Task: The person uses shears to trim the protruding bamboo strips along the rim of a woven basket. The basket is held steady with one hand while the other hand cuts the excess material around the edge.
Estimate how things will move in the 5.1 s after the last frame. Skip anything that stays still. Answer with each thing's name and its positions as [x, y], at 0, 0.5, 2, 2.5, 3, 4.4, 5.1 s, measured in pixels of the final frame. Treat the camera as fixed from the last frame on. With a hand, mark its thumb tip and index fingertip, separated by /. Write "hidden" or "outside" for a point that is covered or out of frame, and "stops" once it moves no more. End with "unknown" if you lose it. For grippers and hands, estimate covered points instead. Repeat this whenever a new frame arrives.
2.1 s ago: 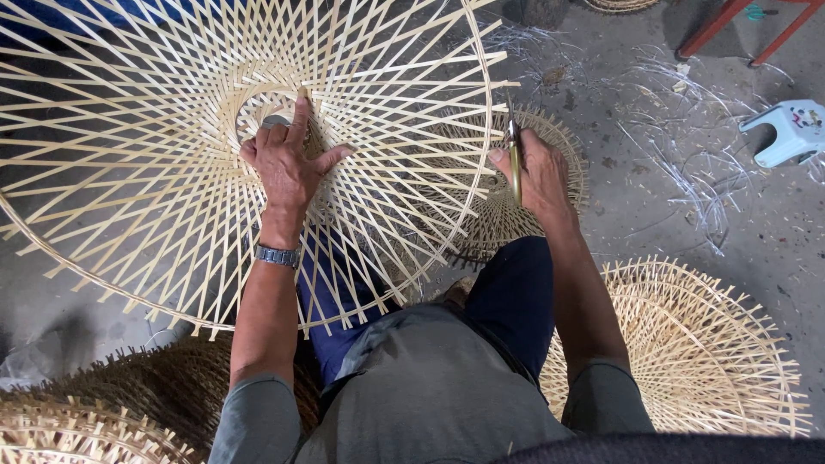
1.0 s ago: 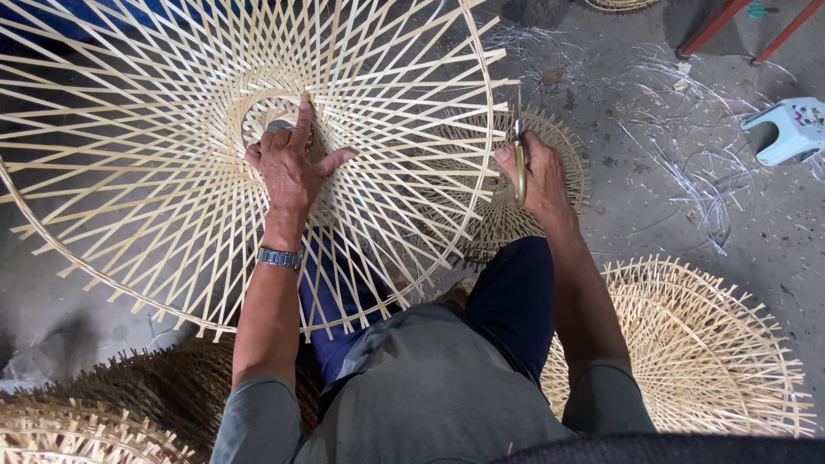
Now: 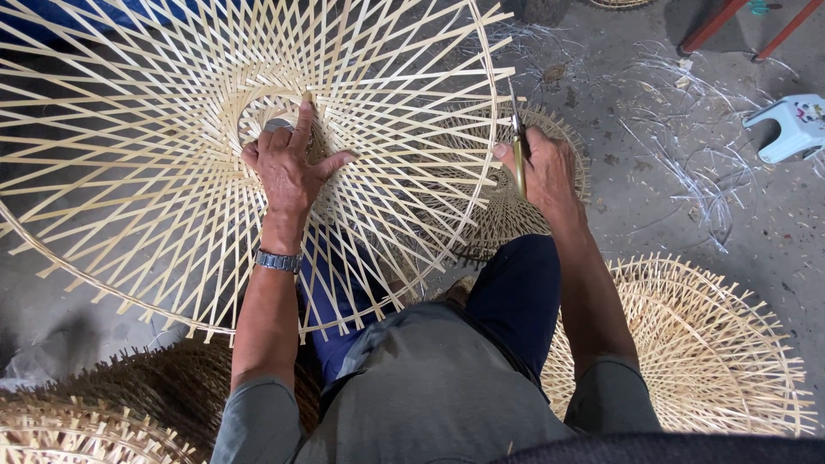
large round woven bamboo basket: [272, 121] [271, 120] [268, 122] [272, 125] [273, 126] [274, 142] [273, 145]
brass-handled metal shears: [518, 138] [523, 143] [520, 139] [520, 136] [523, 137] [511, 150] [505, 152]
left hand: [355, 162]/[307, 107] [355, 164]/[310, 105] [352, 170]/[313, 108] [354, 176]/[317, 112] [353, 177]/[319, 113] [356, 190]/[322, 131] [356, 190]/[319, 131]
right hand: [498, 145]/[521, 159] [506, 149]/[518, 155] [510, 145]/[512, 157] [506, 140]/[514, 162] [505, 142]/[520, 157] [496, 151]/[504, 161] [490, 160]/[498, 177]

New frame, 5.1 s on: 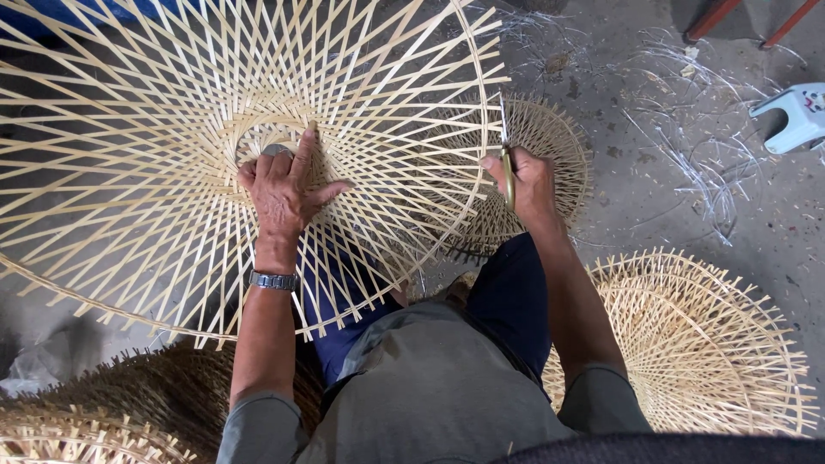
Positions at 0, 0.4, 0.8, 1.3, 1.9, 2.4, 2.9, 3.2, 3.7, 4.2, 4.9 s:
large round woven bamboo basket: [268, 146] [272, 139] [271, 140] [265, 140] [283, 135] [279, 131] [276, 128] [261, 125] [262, 129] [259, 129] [254, 126]
brass-handled metal shears: [505, 150] [521, 146] [517, 141] [511, 159] [558, 164] [563, 127] [575, 128] [539, 151] [523, 139] stops
left hand: [354, 190]/[315, 130] [353, 187]/[319, 125] [353, 188]/[320, 127] [347, 189]/[311, 127] [374, 164]/[300, 114] [375, 161]/[303, 110] [372, 158]/[302, 107] [358, 157]/[287, 101] [360, 162]/[291, 105] [357, 160]/[285, 104] [353, 164]/[286, 104]
right hand: [491, 158]/[499, 175] [507, 150]/[515, 162] [501, 142]/[511, 157] [491, 162]/[495, 166] [524, 166]/[533, 154] [519, 135]/[520, 126] [537, 130]/[537, 123] [521, 153]/[528, 156] [505, 143]/[517, 159] [501, 145]/[513, 166] [508, 143]/[511, 157]

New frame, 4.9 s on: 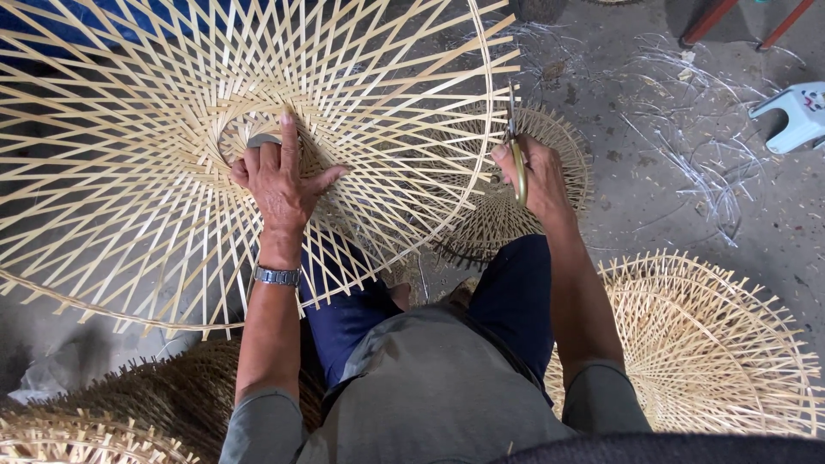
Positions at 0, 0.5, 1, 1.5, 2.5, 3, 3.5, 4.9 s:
large round woven bamboo basket: [255, 137] [254, 136] [257, 138] [254, 135] [255, 133] [249, 122] [253, 123] [240, 128]
brass-handled metal shears: [514, 142] [512, 150] [520, 136] [516, 138] [523, 125] [525, 134] [524, 131] [528, 167]
left hand: [351, 171]/[286, 114] [348, 172]/[282, 115] [352, 176]/[291, 118] [346, 175]/[286, 115] [348, 180]/[292, 116] [336, 179]/[293, 106] [338, 179]/[297, 109] [324, 176]/[275, 108]
right hand: [502, 147]/[506, 162] [497, 155]/[506, 178] [504, 140]/[507, 156] [501, 148]/[510, 172] [509, 130]/[517, 157] [511, 141]/[512, 157] [508, 137]/[516, 165] [519, 164]/[507, 182]

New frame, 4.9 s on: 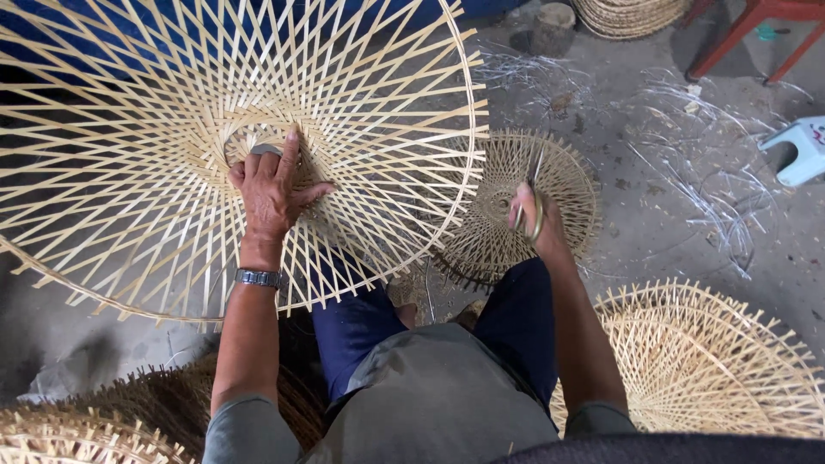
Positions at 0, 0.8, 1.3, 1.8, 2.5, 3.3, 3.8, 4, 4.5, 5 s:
large round woven bamboo basket: [260, 147] [277, 154] [292, 143] [276, 143] [272, 142] [265, 145] [273, 147] stops
brass-handled metal shears: [532, 191] [498, 220] [539, 217] [529, 180] [528, 170] [528, 169] [531, 154] [531, 153] [540, 153] [532, 149]
left hand: [336, 194]/[294, 130] [346, 199]/[310, 137] [378, 185]/[318, 127] [365, 193]/[306, 129] [361, 193]/[300, 129] [353, 194]/[297, 132] [357, 204]/[307, 134] [359, 204]/[310, 134] [355, 204]/[306, 137] [356, 214]/[316, 144]
right hand: [524, 188]/[512, 205] [461, 226]/[462, 222] [529, 218]/[517, 215] [519, 181]/[514, 192] [516, 179]/[514, 188] [520, 175]/[516, 189] [520, 160]/[521, 174] [519, 156]/[518, 172] [527, 158]/[524, 173] [520, 153]/[524, 171]

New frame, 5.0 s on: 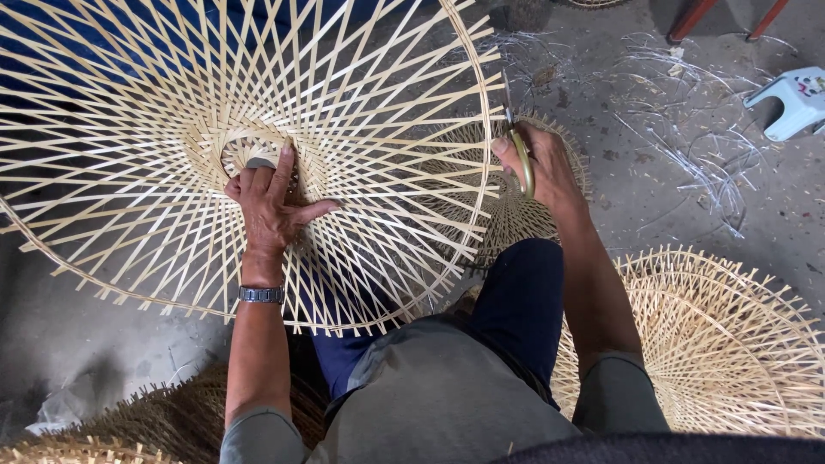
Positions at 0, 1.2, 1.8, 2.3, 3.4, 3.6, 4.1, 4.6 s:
brass-handled metal shears: [513, 131] [516, 129] [515, 129] [516, 146] [511, 146] [525, 143] [511, 141] [517, 167]
left hand: [341, 214]/[292, 147] [336, 220]/[297, 150] [335, 219]/[298, 149] [352, 188]/[286, 135] [343, 196]/[292, 131] [338, 201]/[293, 134] stops
right hand: [501, 137]/[507, 154] [503, 134]/[510, 150] [500, 138]/[514, 158] [502, 155]/[508, 173] [497, 157]/[510, 180] [510, 149]/[516, 163] [499, 145]/[508, 163] [506, 168]/[503, 186]

